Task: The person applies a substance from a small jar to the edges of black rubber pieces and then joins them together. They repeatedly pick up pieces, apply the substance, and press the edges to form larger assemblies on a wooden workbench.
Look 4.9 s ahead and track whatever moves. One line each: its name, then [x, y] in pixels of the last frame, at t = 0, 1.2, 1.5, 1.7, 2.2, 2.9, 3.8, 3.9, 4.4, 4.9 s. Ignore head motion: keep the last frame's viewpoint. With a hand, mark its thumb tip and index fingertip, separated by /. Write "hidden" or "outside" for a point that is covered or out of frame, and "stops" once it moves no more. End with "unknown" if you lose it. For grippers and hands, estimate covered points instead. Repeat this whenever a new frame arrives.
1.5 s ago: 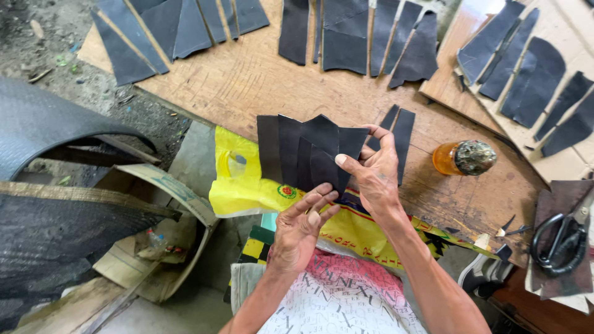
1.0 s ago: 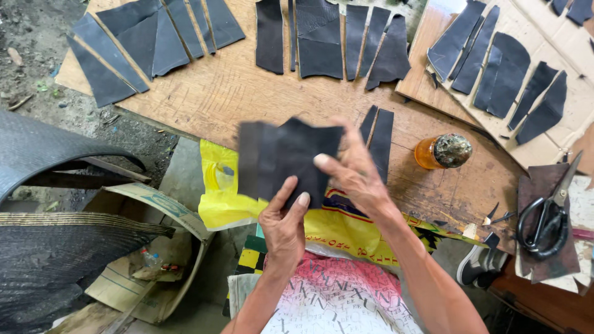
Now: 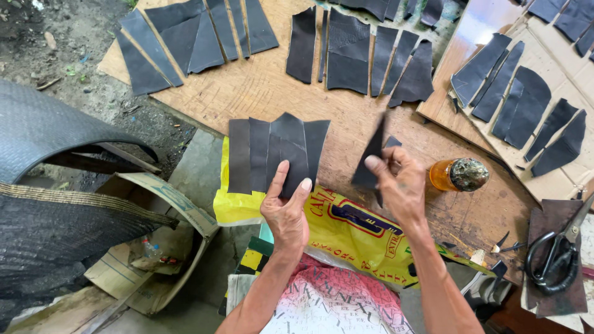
black panel of joined rubber pieces: [276, 156] [294, 155] [295, 155] [295, 155] [296, 155] [295, 155] [296, 155] [297, 154] [300, 154] [303, 157]
narrow tapered black rubber strip: [373, 151] [356, 153] [356, 153] [355, 153] [356, 154] [354, 154] [355, 156] stops
left hand: [309, 184]/[289, 162] [322, 186]/[308, 160] [323, 187]/[308, 160] [325, 188]/[308, 161] [326, 188]/[309, 161] [327, 187]/[310, 162] [328, 183]/[314, 164] [328, 183]/[314, 164] [328, 185]/[316, 165] [330, 204]/[319, 172]
right hand: [368, 160]/[375, 161] [347, 180]/[351, 166] [349, 181]/[352, 167] [347, 182]/[351, 166] [347, 182]/[354, 166] [345, 183]/[356, 166] stops

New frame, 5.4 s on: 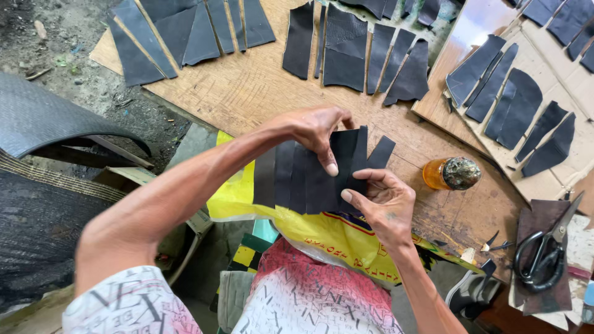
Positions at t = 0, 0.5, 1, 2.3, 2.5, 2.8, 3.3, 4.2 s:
black panel of joined rubber pieces: [301, 174] [293, 189] [293, 193] [296, 199] [297, 200] [296, 203] stops
narrow tapered black rubber strip: [356, 165] [350, 176] [351, 179] [352, 187] [351, 188] [350, 200] [350, 199] [347, 205]
left hand: [329, 172]/[348, 125] [325, 188]/[336, 174] [329, 185]/[335, 172] [336, 189]/[344, 172] [340, 192]/[345, 171] [339, 198]/[347, 182] [333, 193]/[349, 176] [334, 193]/[349, 173]
right hand: [345, 192]/[354, 177] [348, 193]/[352, 171] [350, 193]/[355, 174] [353, 194]/[358, 174] stops

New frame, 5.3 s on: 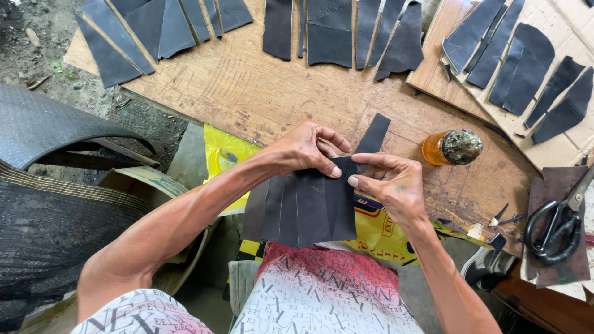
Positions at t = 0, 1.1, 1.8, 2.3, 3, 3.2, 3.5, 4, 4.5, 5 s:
black panel of joined rubber pieces: [297, 204] [299, 208] [309, 205] [309, 205] [310, 202] [309, 202] [310, 200] [310, 196] stops
narrow tapered black rubber strip: [345, 201] [345, 206] [350, 207] [349, 207] [350, 205] [350, 205] [351, 205] [352, 197] [358, 195] [353, 196]
left hand: [335, 176]/[347, 151] [333, 179]/[346, 154] [338, 169]/[346, 148] stops
right hand: [351, 181]/[354, 159] [350, 184]/[353, 162] [353, 176]/[358, 160] [353, 175]/[356, 159] [355, 170]/[366, 158] [356, 170]/[369, 153] [355, 169]/[372, 149] [356, 166]/[374, 143] [359, 166]/[371, 139] [352, 173]/[368, 139]

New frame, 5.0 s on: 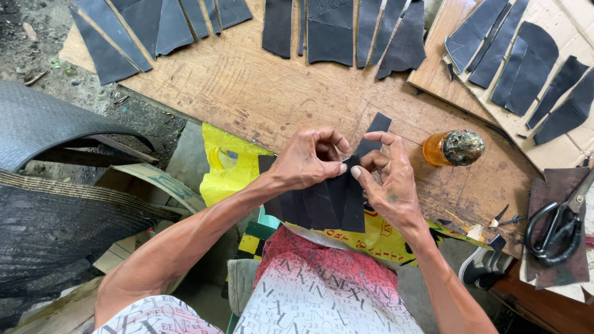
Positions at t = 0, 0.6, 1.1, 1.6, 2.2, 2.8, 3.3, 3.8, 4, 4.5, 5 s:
black panel of joined rubber pieces: [313, 195] [318, 198] [312, 196] [318, 196] [313, 194] [311, 195] [306, 181] [299, 167] [294, 155] [292, 145] [292, 145]
narrow tapered black rubber strip: [354, 196] [357, 198] [354, 194] [357, 195] [354, 193] [352, 196] [362, 177] [352, 169] [348, 157] [342, 140] [342, 140]
wider blunt-ended black rubber strip: [373, 136] [373, 136] [373, 136] [373, 136] [373, 136] [373, 136] [373, 136] [373, 136] [373, 136] [365, 141] [353, 145]
left hand: [342, 168]/[343, 152] [342, 170]/[352, 147] [342, 170]/[351, 146] [340, 172]/[351, 144] [340, 173]/[353, 140] [343, 178]/[355, 136] [334, 159]/[341, 138] [327, 148]/[335, 130] [325, 138]/[333, 101] [316, 224]/[319, 194] [286, 193]/[276, 175]
right hand: [353, 172]/[369, 138] [358, 173]/[372, 140] [357, 178]/[376, 135] [353, 180]/[366, 138] [353, 186]/[368, 139] [349, 182]/[365, 138] [369, 157]/[374, 125] [347, 166]/[368, 121] [339, 152]/[369, 108] [369, 161]/[395, 129] [361, 160]/[374, 147]

